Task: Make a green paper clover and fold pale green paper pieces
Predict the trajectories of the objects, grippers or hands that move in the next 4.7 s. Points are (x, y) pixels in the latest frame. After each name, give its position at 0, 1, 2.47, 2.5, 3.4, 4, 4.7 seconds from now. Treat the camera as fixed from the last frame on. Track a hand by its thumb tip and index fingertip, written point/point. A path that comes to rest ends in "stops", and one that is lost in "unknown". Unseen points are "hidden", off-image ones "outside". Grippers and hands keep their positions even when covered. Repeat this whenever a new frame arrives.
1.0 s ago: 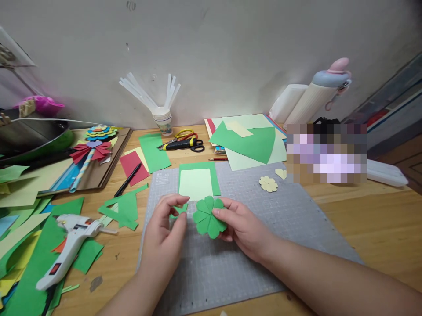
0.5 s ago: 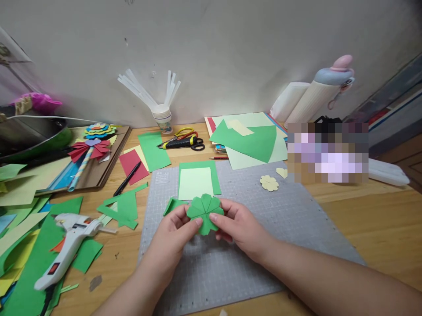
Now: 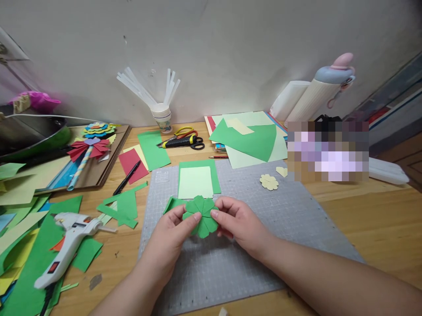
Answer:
green paper clover: (201, 216) (202, 220) (206, 222) (207, 222) (206, 221) (207, 223) (205, 213)
left hand: (204, 212)/(207, 208) (203, 210)/(199, 214) (201, 216)/(201, 222) (201, 216)/(202, 222) (191, 224)/(203, 222) (194, 226)/(203, 225) (194, 215)/(203, 212)
right hand: (209, 210)/(218, 219) (209, 214)/(219, 219) (212, 213)/(207, 223) (212, 213)/(207, 224) (215, 219)/(201, 209) (215, 223)/(199, 215) (208, 214)/(197, 211)

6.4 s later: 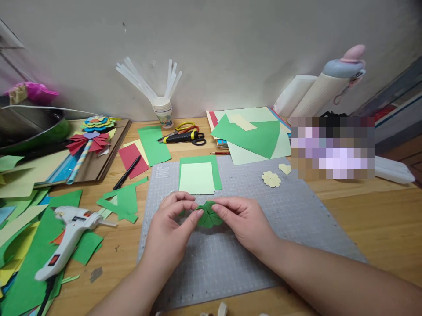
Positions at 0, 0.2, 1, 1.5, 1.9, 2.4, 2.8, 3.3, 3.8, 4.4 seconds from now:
green paper clover: (208, 214) (209, 215) (208, 215) (208, 213) (209, 211) (208, 222) (210, 225) (204, 212) (207, 220) (212, 214)
left hand: (200, 210)/(201, 211) (200, 209)/(201, 212) (200, 210)/(201, 213) (202, 211)/(202, 208) (201, 212)/(200, 206) (203, 212)/(199, 219) (211, 215)/(203, 224) (206, 208)/(205, 210) (189, 216)/(207, 213) (204, 211)/(198, 220)
right hand: (212, 206)/(203, 203) (212, 207)/(203, 206) (209, 211)/(202, 212) (210, 215)/(205, 213) (212, 213)/(207, 211) (209, 215)/(212, 218) (208, 212)/(217, 217) (208, 212)/(211, 217) (226, 193)/(216, 204) (217, 203)/(220, 216)

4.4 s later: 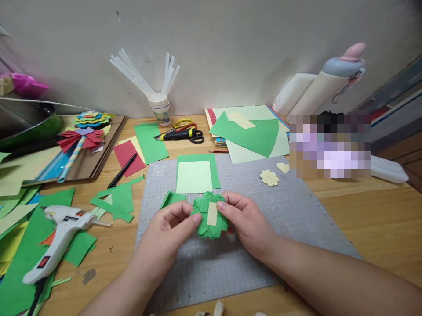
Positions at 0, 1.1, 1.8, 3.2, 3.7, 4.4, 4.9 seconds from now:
green paper clover: (210, 214) (206, 206) (198, 208) (216, 224) stops
small pale yellow paper clover: (269, 177) (269, 177) (269, 177) (269, 181) (253, 195) stops
white hot glue gun: (61, 233) (61, 233) (61, 233) (61, 233) (60, 230) (147, 271) (177, 251)
left hand: (201, 211)/(195, 221) (196, 214)/(186, 202) (203, 213)/(202, 211) (116, 182)/(106, 170) (76, 247)/(51, 261) (151, 284)/(156, 278) (193, 259)/(191, 274)
right hand: (215, 203)/(218, 216) (209, 209)/(205, 213) (221, 189)/(216, 189) (262, 178)/(261, 169) (247, 189)/(242, 177) stops

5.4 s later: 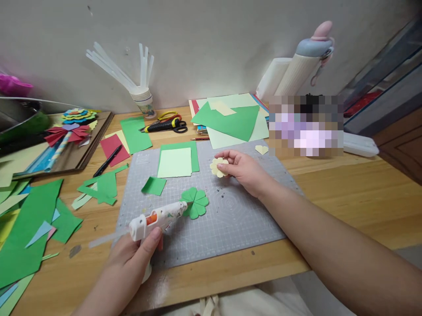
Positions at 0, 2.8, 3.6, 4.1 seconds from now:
small pale yellow paper clover: (219, 167) (188, 197) (182, 189) (180, 192)
white hot glue gun: (152, 225) (54, 208) stops
left hand: (160, 227)/(157, 253) (138, 217)/(132, 193) (188, 213)/(186, 191) (187, 213)/(188, 192)
right hand: (217, 166)/(215, 158) (199, 192)/(201, 183) (195, 187)/(196, 182) (194, 187)/(197, 184)

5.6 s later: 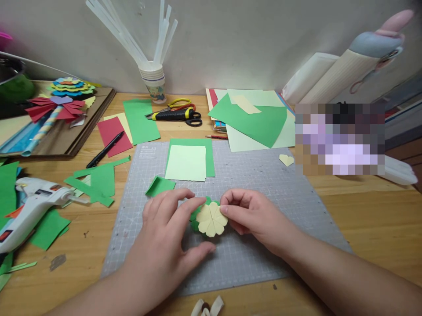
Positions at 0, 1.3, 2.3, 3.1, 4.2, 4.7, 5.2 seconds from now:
left hand: (204, 234)/(206, 203) (201, 230)/(197, 204) (189, 219)/(197, 204) (201, 231)/(195, 207) stops
right hand: (217, 209)/(224, 213) (216, 205)/(219, 212) (222, 219)/(214, 219) (214, 225)/(205, 224) (222, 224)/(209, 222) (220, 224)/(206, 222) (218, 224)/(206, 220)

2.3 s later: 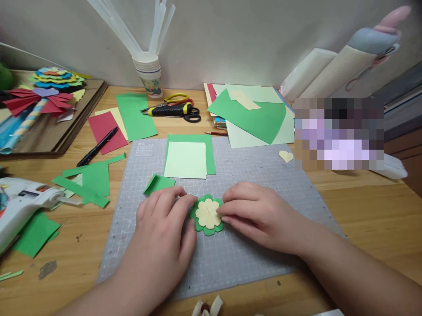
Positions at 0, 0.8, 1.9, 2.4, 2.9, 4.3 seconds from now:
left hand: (191, 219)/(199, 202) (203, 230)/(196, 205) stops
right hand: (225, 217)/(217, 217) (217, 224)/(207, 223) (226, 223)/(212, 221) (224, 222)/(209, 221) (222, 222)/(208, 219) (221, 216)/(211, 220)

